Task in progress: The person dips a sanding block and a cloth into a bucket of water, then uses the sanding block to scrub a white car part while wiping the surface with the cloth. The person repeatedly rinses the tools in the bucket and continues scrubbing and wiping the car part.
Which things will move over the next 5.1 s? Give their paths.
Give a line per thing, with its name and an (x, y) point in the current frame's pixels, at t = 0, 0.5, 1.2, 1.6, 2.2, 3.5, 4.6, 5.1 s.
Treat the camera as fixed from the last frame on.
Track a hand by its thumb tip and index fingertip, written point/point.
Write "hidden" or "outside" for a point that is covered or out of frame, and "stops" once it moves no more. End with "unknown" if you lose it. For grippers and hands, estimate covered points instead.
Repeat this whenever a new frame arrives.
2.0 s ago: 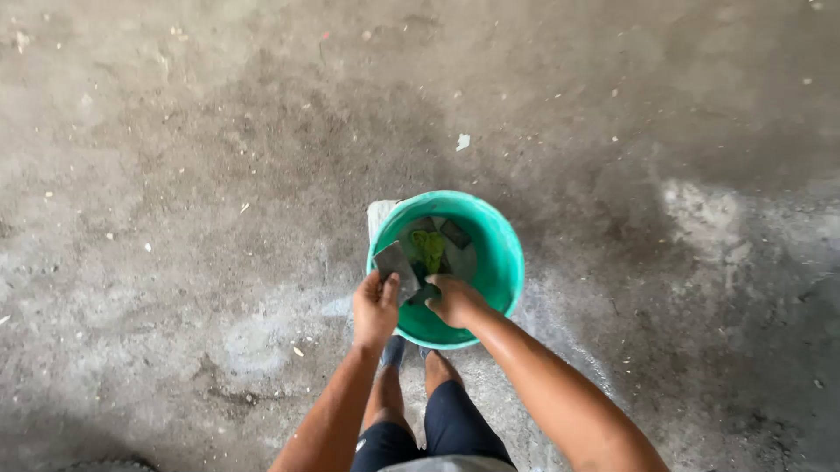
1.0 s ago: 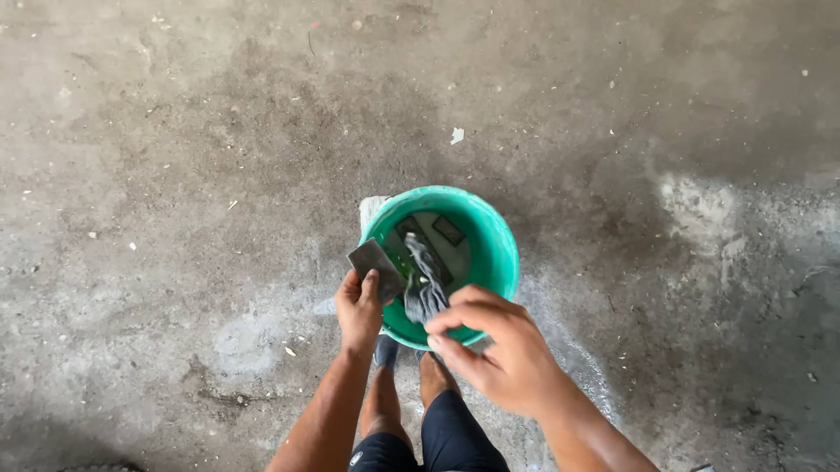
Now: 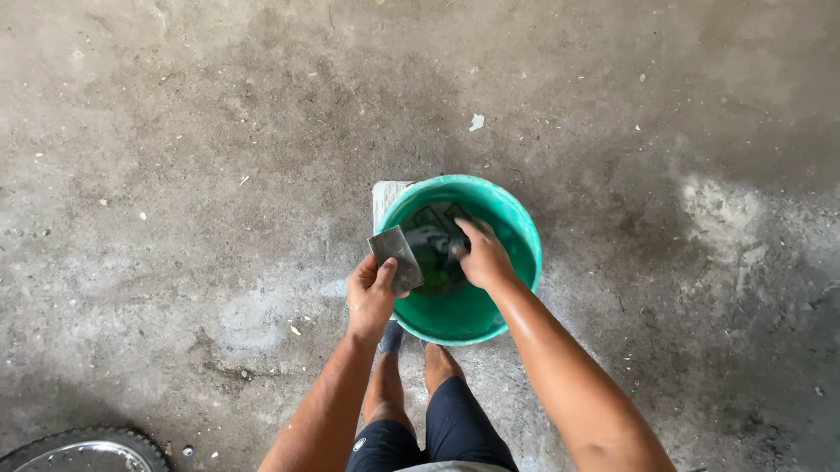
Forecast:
dark grey sanding block: (395, 258) (404, 259) (402, 257) (396, 252) (463, 211) outside outside outside
grey and yellow cloth bundle: (440, 258) (448, 244) (449, 261) (434, 248) (483, 252) hidden outside hidden
left hand: (392, 259)/(400, 258) (399, 262)/(407, 258) (398, 260)/(406, 257) (394, 257)/(401, 252) (459, 238)/(469, 228) outside outside outside
right hand: (453, 250)/(454, 226) (447, 272)/(451, 262) (464, 265)/(471, 265) (434, 284)/(430, 277) (518, 228)/(527, 204) unknown

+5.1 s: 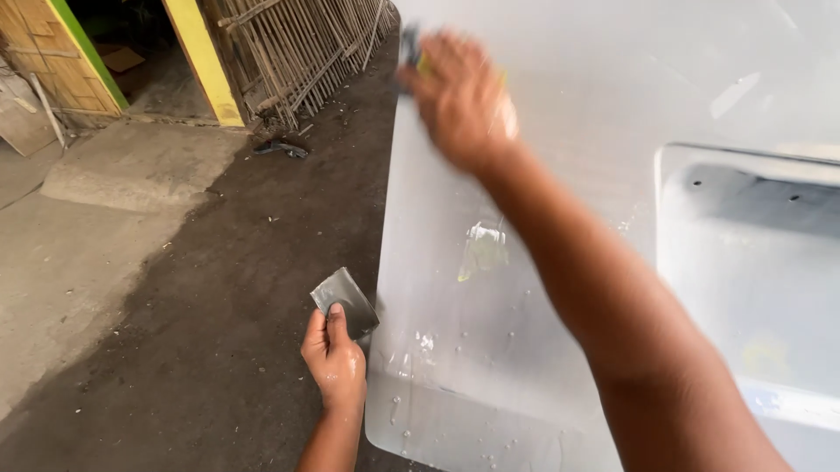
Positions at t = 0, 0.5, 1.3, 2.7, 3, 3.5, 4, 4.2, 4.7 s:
dark grey sanding block: (345, 303) (340, 284) (425, 243) (457, 259) (418, 256) (412, 257) (498, 264) (494, 253) (681, 249)
grey and yellow cloth bundle: (420, 59) (464, 276) (729, 267) (485, 288) (540, 348) (723, 381) (527, 373) (813, 415) (632, 356)
left hand: (336, 306)/(344, 331) (331, 286)/(342, 307) (414, 246)/(419, 267) (449, 258)/(449, 282) (411, 253)/(412, 278) (405, 253)/(407, 275) (495, 254)/(492, 273) (491, 247)/(484, 270) (677, 241)/(673, 261)
right hand: (428, 89)/(403, 63) (499, 299)/(457, 274) (714, 291)/(737, 248) (487, 320)/(473, 288) (567, 380)/(538, 347) (693, 384)/(715, 357) (544, 400)/(507, 364) (839, 419)/outside (593, 368)/(571, 343)

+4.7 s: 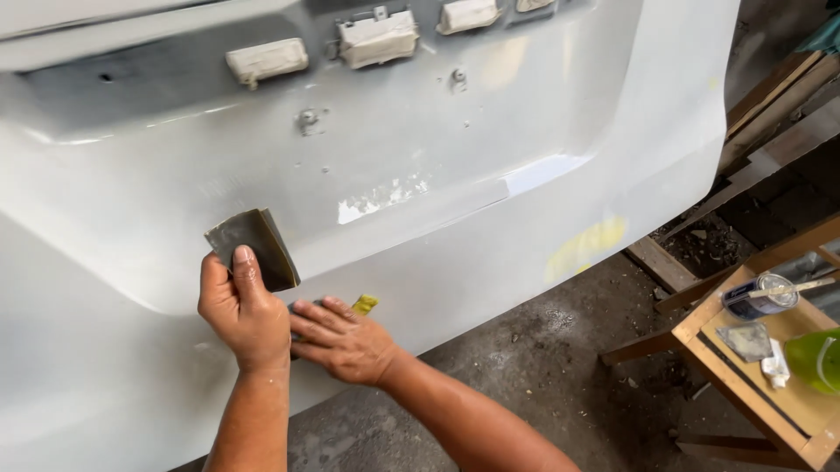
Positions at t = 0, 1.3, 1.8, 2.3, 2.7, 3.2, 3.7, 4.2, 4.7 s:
dark grey sanding block: (253, 250) (310, 231) (306, 242) (542, 264) (547, 245) (523, 249) (576, 228) (548, 230) (506, 261)
grey and yellow cloth bundle: (344, 312) (629, 216) (435, 280) (610, 118) (598, 125) (595, 128) (587, 149) stops
left hand: (241, 250)/(255, 263) (305, 230)/(301, 241) (309, 233)/(294, 238) (556, 269)/(535, 249) (554, 249)/(540, 239) (556, 262)/(537, 238) (616, 244)/(584, 219) (597, 247)/(554, 223) (563, 234)/(523, 226)
right hand: (314, 345)/(286, 338) (609, 218)/(634, 207) (457, 293)/(420, 288) (600, 142)/(605, 109) (597, 149)/(594, 122) (596, 154)/(589, 129) (593, 174)/(577, 157) (597, 167)/(584, 150) (595, 167)/(582, 149)

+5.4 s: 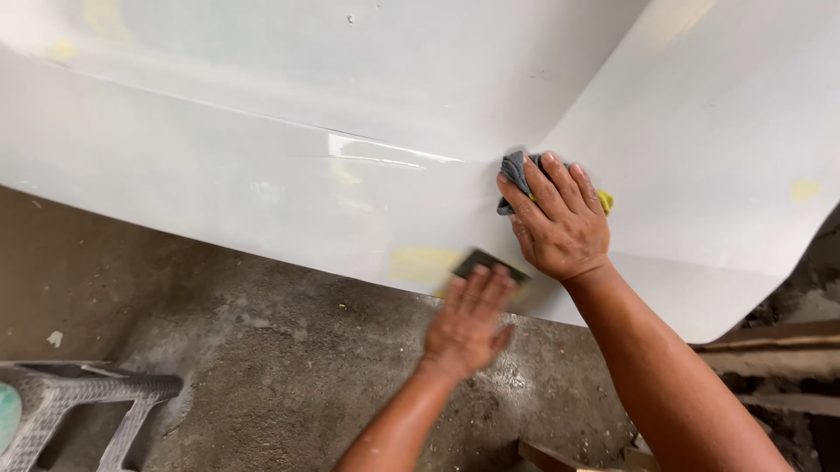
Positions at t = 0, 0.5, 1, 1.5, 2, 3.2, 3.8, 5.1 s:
dark grey sanding block: (490, 275) (425, 239) (363, 247) (374, 240) (380, 243) (500, 289) (498, 291) (374, 270)
grey and yellow cloth bundle: (524, 181) (518, 177) (514, 175) (512, 172) (510, 171) (505, 176) (511, 173) (515, 171)
left hand: (519, 335)/(506, 280) (474, 283)/(440, 233) (422, 265)/(370, 237) (444, 262)/(392, 231) (455, 273)/(406, 238) (531, 341)/(514, 288) (528, 356)/(522, 300) (438, 312)/(387, 270)
right hand: (518, 212)/(502, 177) (511, 212)/(499, 176) (509, 211)/(495, 174) (509, 211)/(494, 172) (503, 207)/(493, 169) (498, 211)/(488, 175) (504, 208)/(493, 172) (511, 204)/(498, 168)

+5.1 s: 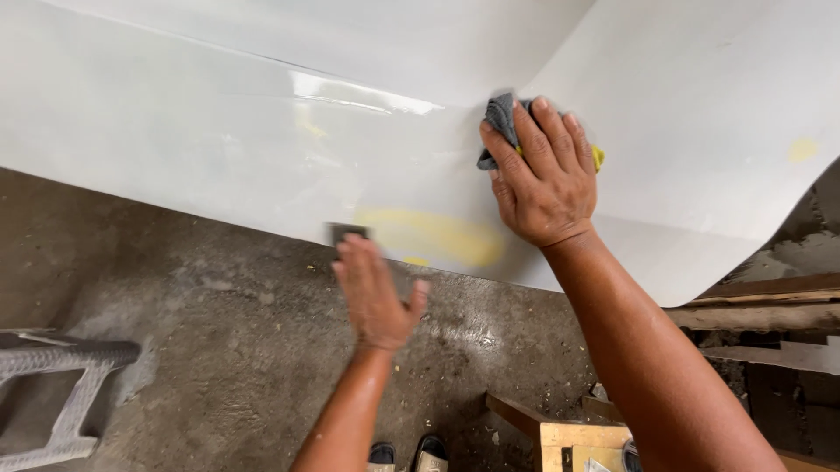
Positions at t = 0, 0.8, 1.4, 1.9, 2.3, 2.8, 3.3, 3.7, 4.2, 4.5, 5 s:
dark grey sanding block: (349, 239) (395, 253) (412, 262) (398, 262) (396, 265) (429, 270) (333, 234) (380, 228) (355, 213) (490, 255) (491, 250)
left hand: (419, 284)/(364, 239) (450, 302)/(412, 252) (447, 303)/(427, 256) (448, 303)/(415, 258) (449, 307)/(413, 262) (455, 320)/(446, 273) (400, 269)/(344, 234) (426, 275)/(388, 225) (414, 256)/(364, 209) (509, 314)/(502, 253) (510, 322)/(514, 263)

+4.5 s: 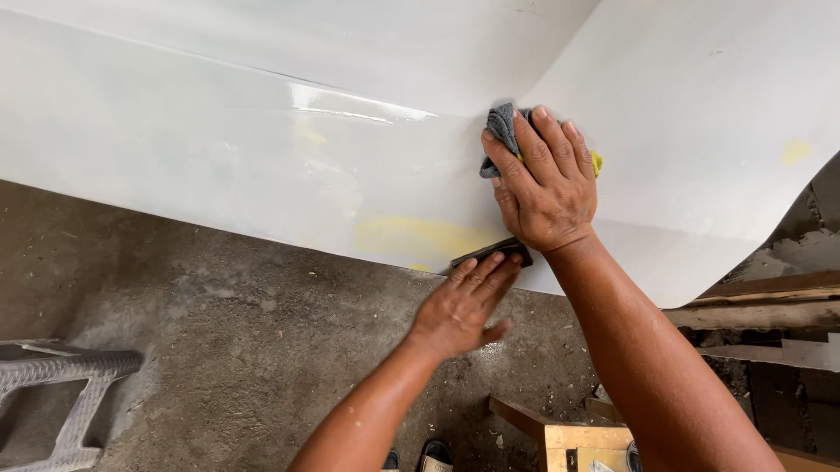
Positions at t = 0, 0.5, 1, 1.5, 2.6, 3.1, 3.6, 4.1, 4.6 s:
dark grey sanding block: (490, 257) (490, 252) (511, 264) (505, 256) (393, 203) (314, 216) (323, 227) (363, 248) (360, 222)
left hand: (509, 316)/(501, 255) (510, 324)/(513, 265) (532, 325)/(543, 266) (524, 318)/(519, 259) (446, 256)/(402, 204) (411, 252)/(355, 206) (411, 263)/(349, 224) (418, 289)/(373, 242) (415, 267)/(371, 217)

